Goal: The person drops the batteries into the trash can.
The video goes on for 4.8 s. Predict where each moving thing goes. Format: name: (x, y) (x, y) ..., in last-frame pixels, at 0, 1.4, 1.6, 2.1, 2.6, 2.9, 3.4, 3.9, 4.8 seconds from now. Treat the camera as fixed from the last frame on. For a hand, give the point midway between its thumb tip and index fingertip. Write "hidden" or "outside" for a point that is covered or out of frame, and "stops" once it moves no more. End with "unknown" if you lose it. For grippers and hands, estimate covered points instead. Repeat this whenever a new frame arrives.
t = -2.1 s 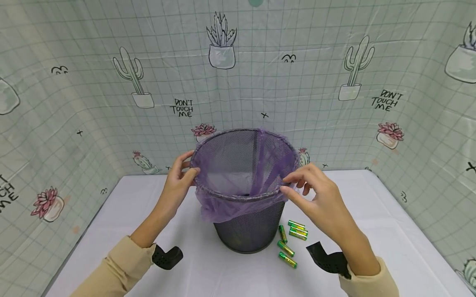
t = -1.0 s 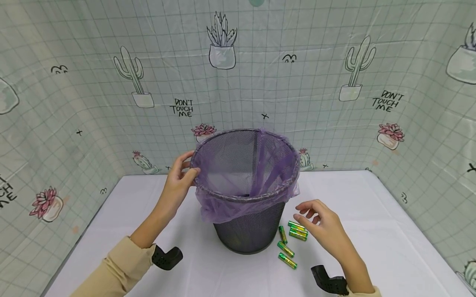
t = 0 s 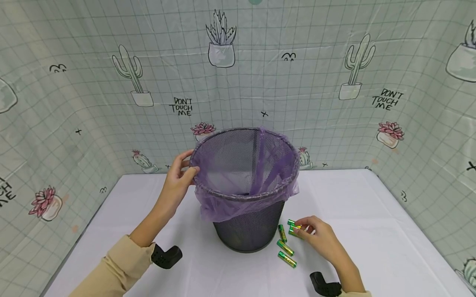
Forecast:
green and gold battery: (295, 233) (297, 234) (297, 234) (296, 237) (296, 238) (295, 237) (292, 231) (293, 219) (294, 199)
right hand: (295, 226) (303, 235) (304, 235) (303, 239) (303, 243) (303, 237) (297, 227) (301, 217) (306, 195)

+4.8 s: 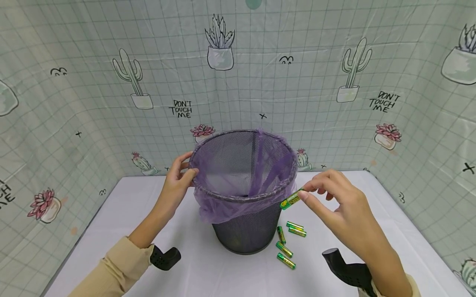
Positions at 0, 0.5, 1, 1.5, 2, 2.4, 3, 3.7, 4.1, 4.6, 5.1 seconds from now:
green and gold battery: (292, 200) (280, 185) (276, 184) hidden hidden hidden hidden hidden hidden hidden hidden
right hand: (304, 196) (292, 180) (286, 183) (281, 187) (282, 187) (294, 188) (298, 209) (291, 225) (290, 238) (291, 257) (294, 265)

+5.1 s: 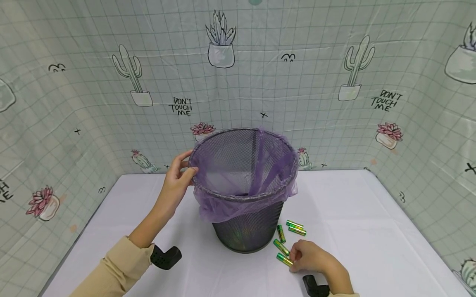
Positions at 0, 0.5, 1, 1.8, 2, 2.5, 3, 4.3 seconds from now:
green and gold battery: (285, 260) (285, 260) (284, 256) (288, 244) (287, 236) (285, 225) (289, 207) (269, 186)
right hand: (293, 264) (295, 265) (293, 262) (293, 240) (292, 232) (293, 224) (298, 207) (272, 189)

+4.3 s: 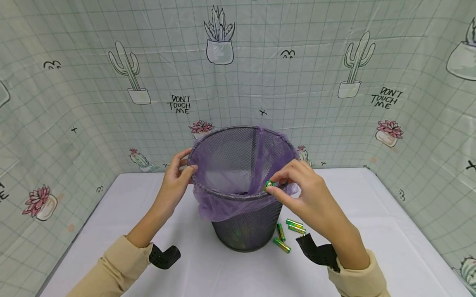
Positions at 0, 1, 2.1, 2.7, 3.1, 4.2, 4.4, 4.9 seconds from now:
right hand: (272, 188) (287, 185) (293, 219) (290, 235) (290, 244) stops

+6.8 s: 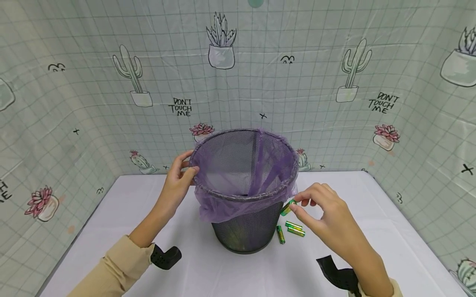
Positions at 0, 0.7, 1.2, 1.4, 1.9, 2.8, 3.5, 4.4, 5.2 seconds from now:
green and gold battery: (289, 207) (287, 189) (280, 176) (274, 180) (273, 184) hidden hidden hidden hidden
right hand: (294, 205) (294, 183) (286, 172) (281, 176) (277, 182) (280, 182) (294, 195) (288, 224) (286, 240)

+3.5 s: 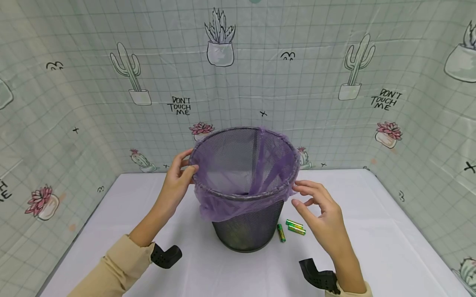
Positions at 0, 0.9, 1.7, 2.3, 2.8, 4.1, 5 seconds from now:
green and gold battery: (281, 233) (281, 233) (282, 232) (282, 234) (283, 231) (305, 205) (302, 188)
right hand: (294, 194) (288, 223) (286, 238) (286, 241) (290, 239) (313, 204) (314, 187)

